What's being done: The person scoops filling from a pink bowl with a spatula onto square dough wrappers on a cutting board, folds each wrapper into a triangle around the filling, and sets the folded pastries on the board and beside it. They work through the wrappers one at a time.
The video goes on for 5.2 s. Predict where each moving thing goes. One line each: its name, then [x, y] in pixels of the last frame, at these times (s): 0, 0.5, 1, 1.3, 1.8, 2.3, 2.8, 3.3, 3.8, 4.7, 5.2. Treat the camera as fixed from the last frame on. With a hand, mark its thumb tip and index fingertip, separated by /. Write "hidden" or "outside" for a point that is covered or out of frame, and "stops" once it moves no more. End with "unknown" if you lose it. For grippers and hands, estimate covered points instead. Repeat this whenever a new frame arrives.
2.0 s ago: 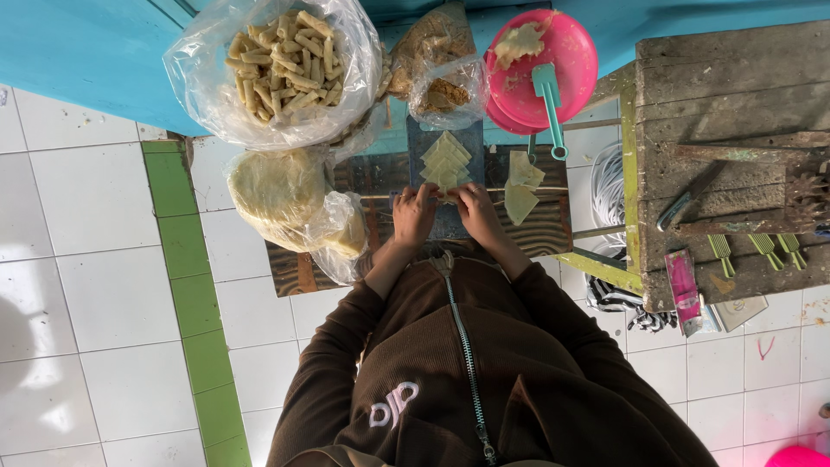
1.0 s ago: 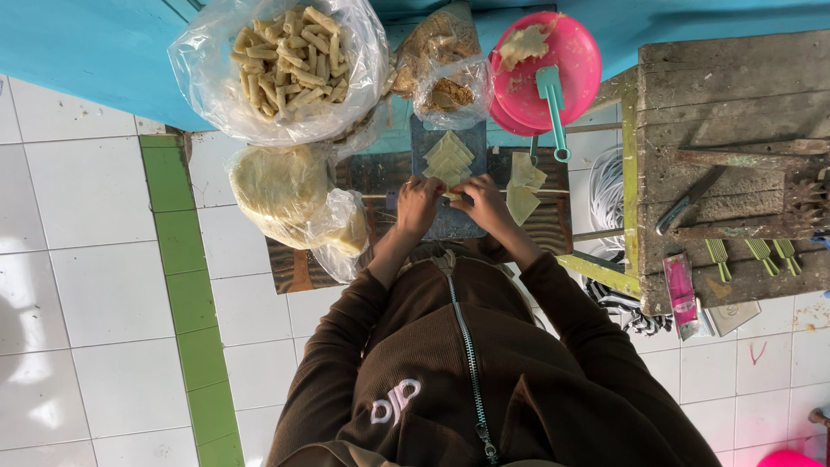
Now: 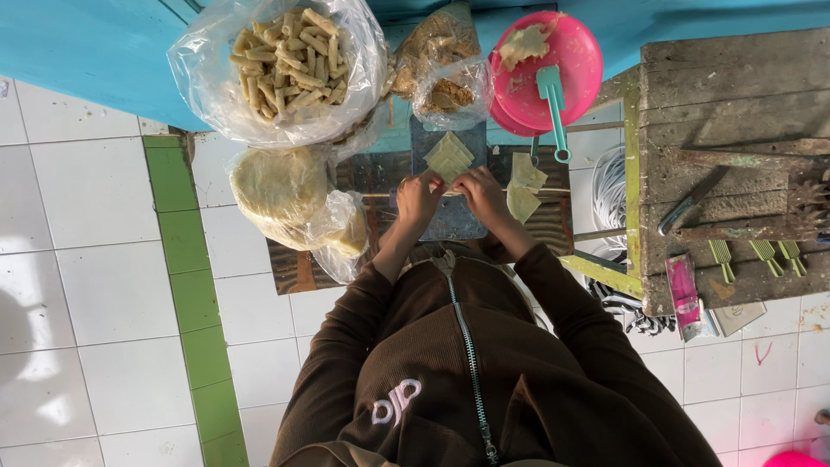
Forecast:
pale dough wrapper for a small roll: [450, 191] [450, 191] [449, 191] [448, 193] [450, 188] [446, 184] [463, 166] [392, 74] hidden hidden hidden
pale dough wrapper for a small roll: hidden hidden hidden hidden hidden hidden [454, 185] [457, 181] [442, 193] [427, 190] [427, 190]
left hand: [444, 186]/[440, 183] [441, 195]/[442, 188] [440, 183]/[436, 182] [438, 191]/[439, 186] [441, 177]/[432, 171] [445, 191]/[430, 174] [441, 187]/[432, 179] [438, 180]/[432, 172] [425, 197]/[418, 186] [454, 188]/[464, 193] [449, 192]/[453, 189]
right hand: [456, 186]/[457, 183] [459, 188]/[456, 185] [459, 183]/[460, 181] [457, 190]/[457, 185] [458, 175]/[457, 171] [470, 189]/[458, 161] [469, 164]/[470, 154] [451, 93]/[441, 74] [540, 171]/[538, 168] [481, 210]/[483, 205] [481, 193]/[481, 183]

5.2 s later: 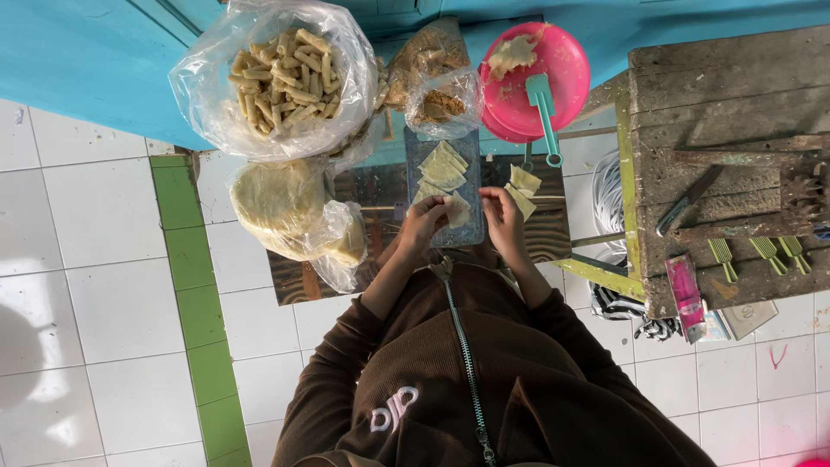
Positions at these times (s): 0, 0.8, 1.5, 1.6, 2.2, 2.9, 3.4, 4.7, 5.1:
small torn wrapper scrap: [455, 210] [446, 223] [388, 200] [382, 197] stops
small clear plastic spoon: hidden hidden hidden hidden hidden [459, 116] [458, 122] [462, 150] [458, 204]
left hand: [447, 201]/[452, 198] [444, 223]/[439, 217] [390, 191]/[387, 181] [404, 195]/[398, 180] [422, 204]/[418, 198] [425, 212]/[412, 201] [432, 213]/[418, 208] [434, 211]/[417, 201] [432, 209]/[417, 199]
right hand: [479, 200]/[479, 190] [446, 214]/[440, 214] [435, 201]/[437, 193] [426, 207]/[427, 196] [430, 202]/[434, 187] [467, 123]/[473, 116] [472, 125]/[473, 119] [482, 163]/[481, 155] [479, 210]/[478, 204]

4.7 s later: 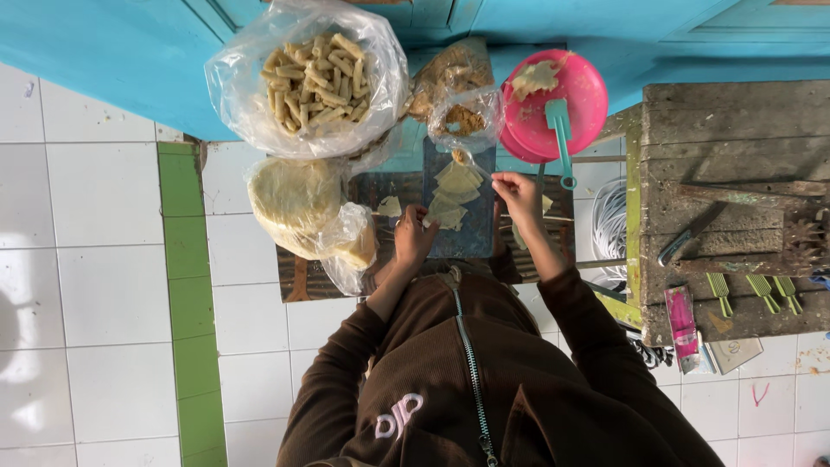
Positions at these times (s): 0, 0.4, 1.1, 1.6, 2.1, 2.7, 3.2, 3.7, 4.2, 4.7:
small clear plastic spoon: [472, 165] [462, 217] [462, 210] [478, 147] hidden hidden hidden hidden hidden hidden
right hand: [490, 179]/[490, 171] [483, 225]/[482, 219] [490, 220]/[488, 215] [498, 163]/[500, 158] [461, 206]/[473, 200] [450, 216]/[454, 208] [448, 226]/[448, 217] [450, 222]/[445, 214] [446, 215]/[444, 210] [441, 217]/[444, 210]

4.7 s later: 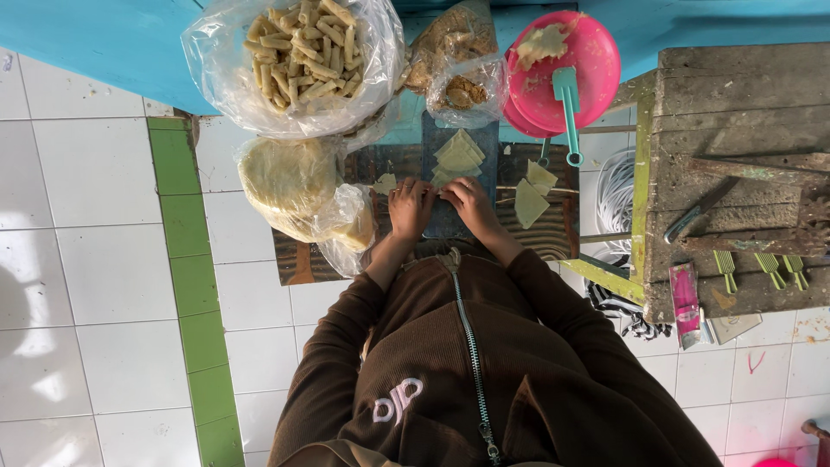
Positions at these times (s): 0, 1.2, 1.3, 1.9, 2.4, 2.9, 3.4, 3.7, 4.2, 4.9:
pale dough wrapper for a small roll: [438, 189] [444, 208] [445, 204] [450, 193] hidden hidden hidden hidden hidden hidden
pale dough wrapper for a small roll: hidden hidden hidden hidden [456, 171] [452, 167] [477, 150] [495, 147] [476, 161] [471, 168]
left hand: [436, 188]/[429, 188] [438, 211]/[426, 200] [437, 203]/[428, 190] [448, 250]/[440, 205] [444, 237]/[437, 204] [424, 179]/[437, 160] [428, 178]/[439, 157] [433, 187]/[440, 165] [447, 225]/[450, 200] [437, 220]/[436, 193]
right hand: [442, 194]/[444, 186] [449, 208]/[459, 199] [450, 200]/[458, 192] [456, 200]/[453, 188] [463, 99]/[460, 83] [453, 176]/[453, 172] [491, 134]/[486, 136] [509, 130]/[505, 130] [480, 159]/[483, 155] [471, 186]/[475, 179]

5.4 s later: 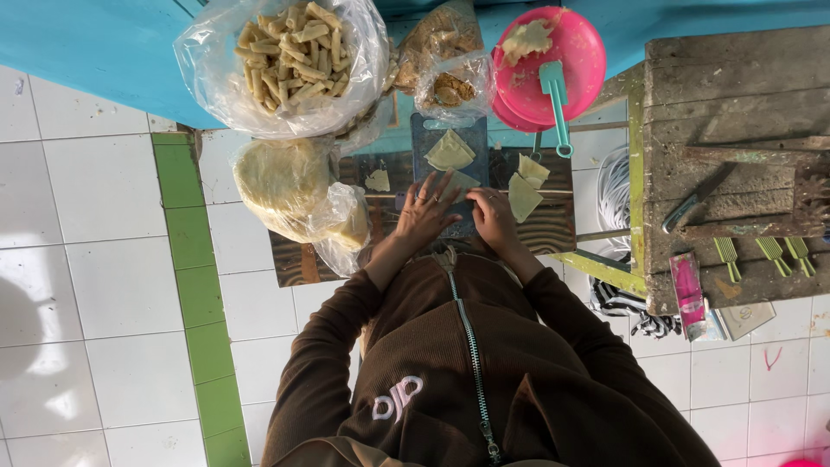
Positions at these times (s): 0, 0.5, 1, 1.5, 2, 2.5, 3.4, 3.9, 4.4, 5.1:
small torn wrapper scrap: [377, 180] [379, 177] [452, 199] [446, 193] hidden hidden hidden hidden hidden hidden
small clear plastic spoon: hidden hidden hidden hidden [475, 107] [471, 108] [478, 157] [470, 196] [472, 194] [475, 126]
left hand: [460, 219]/[459, 186] [386, 182]/[371, 163] [446, 193]/[440, 188] [445, 202]/[435, 186] [453, 197]/[441, 189] [453, 197]/[440, 186] [456, 204]/[440, 185] [453, 201]/[436, 183] [454, 199]/[437, 181] [452, 206]/[440, 183]
right hand: [476, 205]/[470, 196] [474, 205]/[468, 201] [458, 197]/[453, 187] [453, 191]/[461, 182] [484, 109]/[494, 98] [489, 112]/[493, 108] [502, 167]/[499, 162] [496, 200]/[494, 195] [499, 202]/[495, 196] [500, 136]/[498, 136]

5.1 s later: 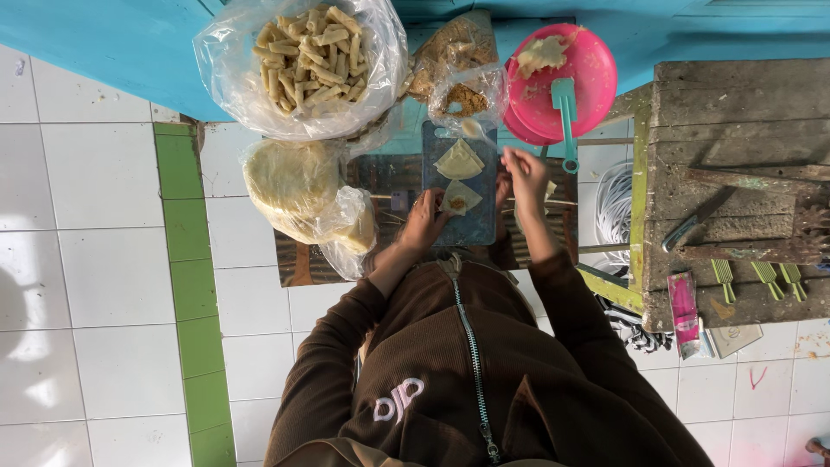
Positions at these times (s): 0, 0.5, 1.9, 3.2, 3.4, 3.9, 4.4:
left hand: [453, 213]/[443, 190] [443, 209]/[438, 194] [439, 206]/[448, 196] [446, 201]/[443, 195] [446, 193]/[441, 190] [449, 201]/[445, 195] [452, 213]/[447, 211]
right hand: [505, 146]/[503, 146] [469, 195]/[479, 189] [454, 198]/[460, 193] [456, 197]/[456, 191] [452, 188]/[456, 184] [456, 192]/[457, 187] [458, 212]/[461, 205]

